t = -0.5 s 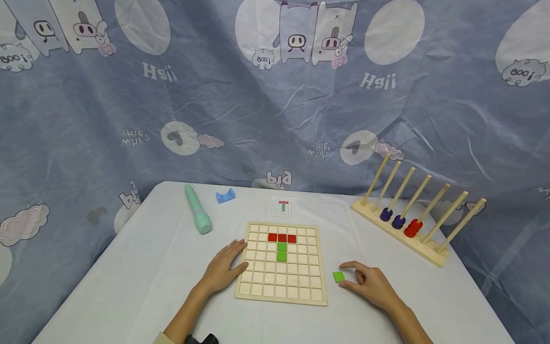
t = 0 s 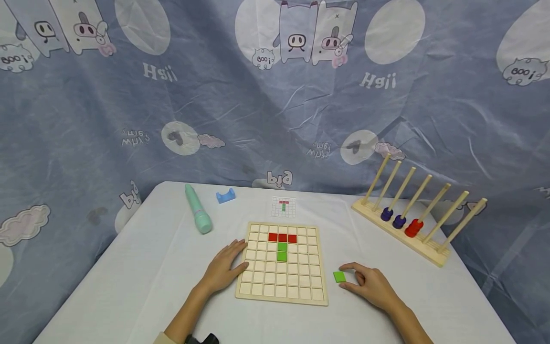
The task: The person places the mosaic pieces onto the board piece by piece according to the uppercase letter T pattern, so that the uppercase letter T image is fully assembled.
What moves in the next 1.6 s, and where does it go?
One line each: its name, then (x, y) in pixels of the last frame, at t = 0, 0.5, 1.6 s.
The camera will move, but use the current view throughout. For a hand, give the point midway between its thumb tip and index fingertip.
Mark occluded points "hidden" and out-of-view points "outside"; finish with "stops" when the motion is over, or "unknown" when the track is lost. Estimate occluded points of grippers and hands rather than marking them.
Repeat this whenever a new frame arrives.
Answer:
green square mosaic tile: (339, 276) (340, 277) (322, 268)
right hand: (346, 278) (347, 279) (331, 270)

